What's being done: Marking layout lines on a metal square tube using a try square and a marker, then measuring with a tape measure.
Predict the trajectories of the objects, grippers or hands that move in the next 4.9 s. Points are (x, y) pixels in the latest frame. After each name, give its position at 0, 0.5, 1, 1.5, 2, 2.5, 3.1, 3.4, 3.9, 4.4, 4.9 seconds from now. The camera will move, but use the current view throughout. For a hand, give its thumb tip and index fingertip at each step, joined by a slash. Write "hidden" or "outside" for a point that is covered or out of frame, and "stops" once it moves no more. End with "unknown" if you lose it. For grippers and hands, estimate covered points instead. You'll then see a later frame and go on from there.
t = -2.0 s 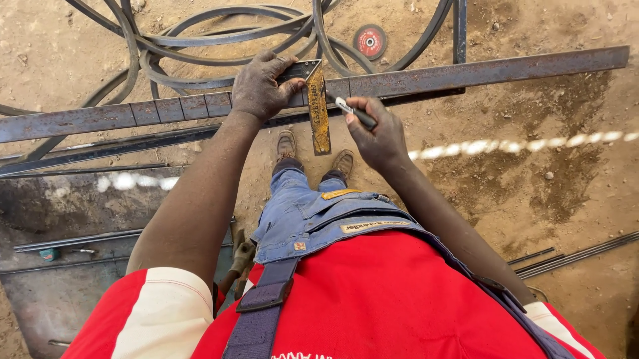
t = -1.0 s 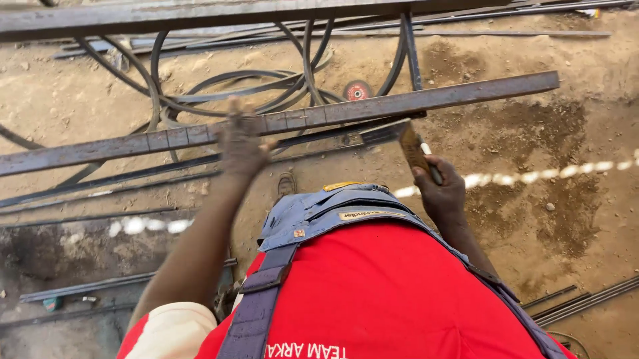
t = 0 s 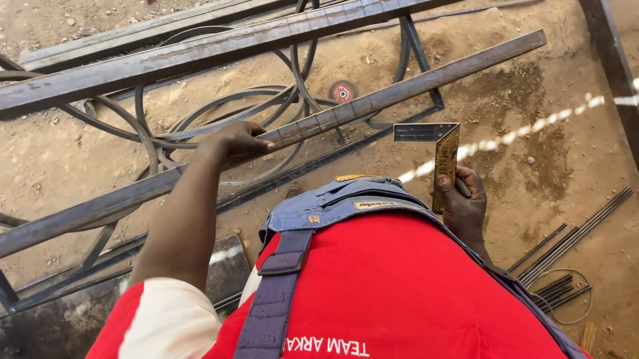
try square with yellow blade: (445, 155) (417, 133) (414, 145) (423, 150) (416, 143) (416, 149) (414, 152) (415, 165) (425, 182) (431, 183) (450, 177)
black and white marker: (462, 186) (437, 168) (429, 181) (436, 185) (433, 178) (434, 186) (432, 186) (433, 198) (439, 215) (443, 216) (433, 201)
marked metal square tube: (305, 128) (284, 136) (268, 143) (271, 150) (263, 163) (262, 165) (268, 168) (273, 164) (285, 146) (318, 112) (320, 113)
left hand: (273, 146)/(266, 134) (199, 181)/(190, 172) (153, 207)/(141, 179) (143, 197)/(134, 192) (140, 211)/(132, 203) (148, 225)/(148, 208) (152, 223)/(143, 203) (157, 227)/(142, 201) (149, 225)/(142, 204) (221, 169)/(211, 146) (233, 157)/(221, 140)
right hand: (441, 175)/(450, 170) (414, 163)/(424, 154) (409, 174)/(419, 167) (416, 178)/(423, 169) (413, 173)/(422, 166) (412, 179)/(419, 172) (411, 180)/(418, 171) (415, 191)/(423, 183) (421, 206)/(428, 198) (427, 203)/(436, 198) (425, 216)/(432, 208)

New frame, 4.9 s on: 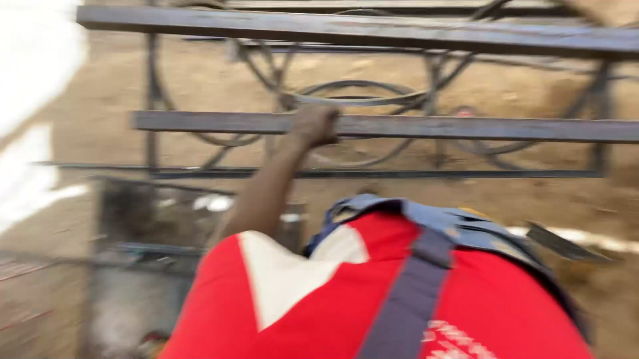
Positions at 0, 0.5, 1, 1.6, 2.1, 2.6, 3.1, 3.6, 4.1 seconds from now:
try square with yellow blade: (569, 249) (528, 199) (548, 206) (534, 151) outside outside hidden hidden hidden
black and white marker: (544, 266) (539, 246) (557, 246) (562, 192) (574, 268) (547, 245) (517, 219) (401, 205) (319, 151)
marked metal square tube: (449, 128) (415, 130) (438, 127) stops
teal tape measure: hidden hidden outside outside outside outside (303, 218) (334, 216) (264, 187)
left hand: (343, 139)/(340, 120) (304, 147)/(300, 124) (349, 187)/(339, 158) (464, 140)/(462, 142) outside outside (286, 212)/(300, 201) (347, 232)/(339, 201) (276, 196)/(268, 167)
right hand: (518, 276)/(530, 272) (512, 230)/(525, 224) (535, 229)/(543, 224) (548, 193)/(557, 181) (566, 258)/(569, 254) unknown

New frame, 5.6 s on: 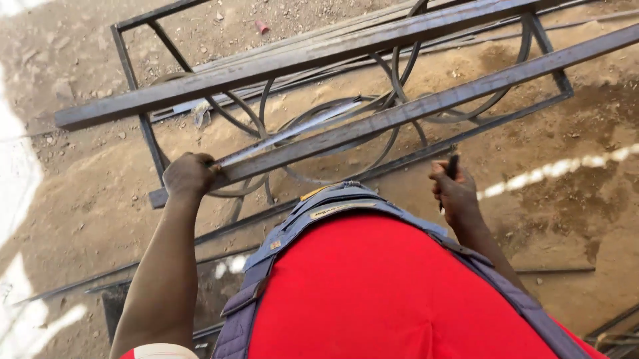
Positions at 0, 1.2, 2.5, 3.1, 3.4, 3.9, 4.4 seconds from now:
black and white marker: (450, 172) (299, 132) (364, 192) (382, 191) (379, 193) (378, 177) (369, 132)
teal tape measure: (208, 168) (186, 174) (192, 168) (196, 167) stops
left hand: (218, 162)/(215, 159) (197, 174)/(194, 171) (200, 169)/(200, 168) (203, 168)/(203, 166) stops
right hand: (433, 162)/(434, 162) (305, 138)/(305, 136) (360, 194)/(358, 185) (377, 193)/(377, 188) (375, 194)/(374, 189) (372, 179)/(374, 176) (358, 127)/(358, 120)

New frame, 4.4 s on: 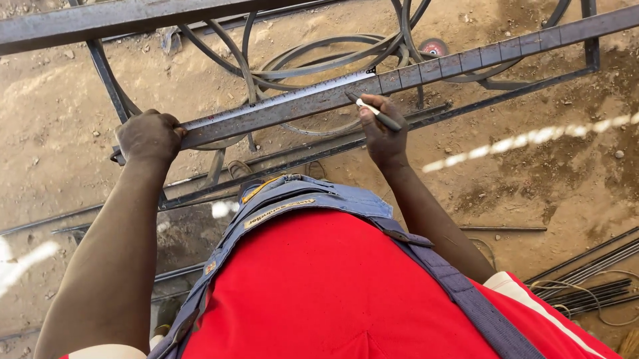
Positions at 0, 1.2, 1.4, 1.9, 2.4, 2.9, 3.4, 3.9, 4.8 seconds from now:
black and white marker: (375, 112) (356, 100) (357, 100) (344, 106) (312, 112) (310, 110) (312, 111) (265, 123) (261, 122)
right hand: (364, 105)/(365, 96) (347, 97)/(347, 90) (346, 97)/(347, 90) (330, 103)/(328, 95) (302, 109)/(300, 100) (300, 108)/(300, 101) (301, 109)/(301, 106) (255, 124)/(253, 114) (250, 123)/(248, 116)

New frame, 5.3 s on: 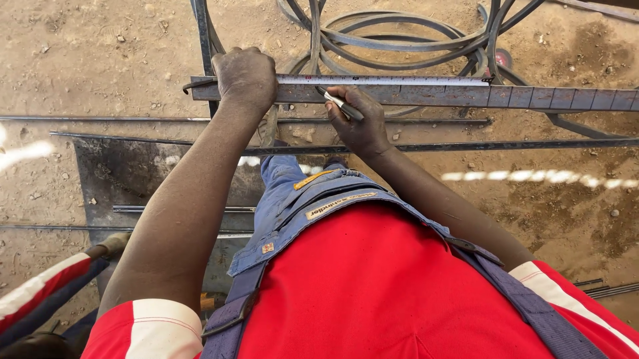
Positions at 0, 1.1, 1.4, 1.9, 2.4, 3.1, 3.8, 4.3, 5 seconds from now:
black and white marker: (341, 105) (331, 102) (332, 102) (363, 132) (476, 161) (507, 162) outside outside outside
teal tape measure: (266, 81) (264, 79) (265, 79) (268, 78) (280, 85) (353, 79) outside outside outside
left hand: (265, 82)/(266, 77) (259, 77)/(265, 75) (260, 73)/(266, 73) (261, 77)/(261, 79) (271, 81)/(264, 77) (338, 63)/(332, 26) (493, 94)/(482, 54) (477, 112)/(452, 91) (482, 103)/(469, 81)
right hand: (329, 103)/(329, 92) (320, 100)/(318, 89) (321, 100)/(319, 93) (351, 128)/(350, 117) (463, 154)/(467, 144) (498, 144)/(506, 128) outside outside outside

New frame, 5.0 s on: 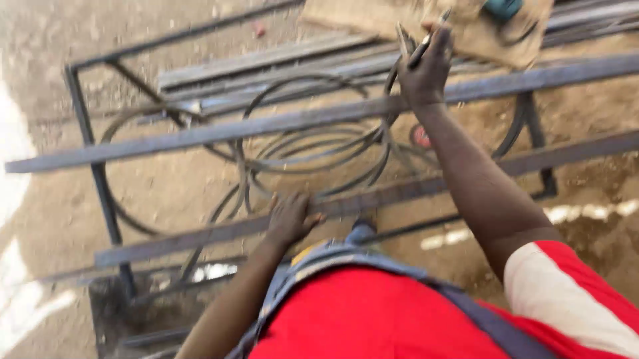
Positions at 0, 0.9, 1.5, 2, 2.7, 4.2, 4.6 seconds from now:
try square with yellow blade: (405, 46) (266, 208) (278, 214) (281, 222) (281, 224) (243, 232) (248, 229)
black and white marker: (423, 44) (327, 298) (409, 316) (358, 283) (315, 258) (292, 269) (282, 267)
left hand: (321, 217)/(311, 198) (236, 201)/(245, 199) (259, 199)/(258, 196) (270, 213)/(260, 196) (271, 213)/(262, 198) (234, 219)/(226, 204) (237, 219)/(226, 202)
right hand: (404, 51)/(421, 33) (312, 291)/(325, 283) (393, 314)/(404, 303) (345, 285)/(352, 271) (303, 253)/(307, 246) (285, 266)/(285, 259) (275, 268)/(276, 260)

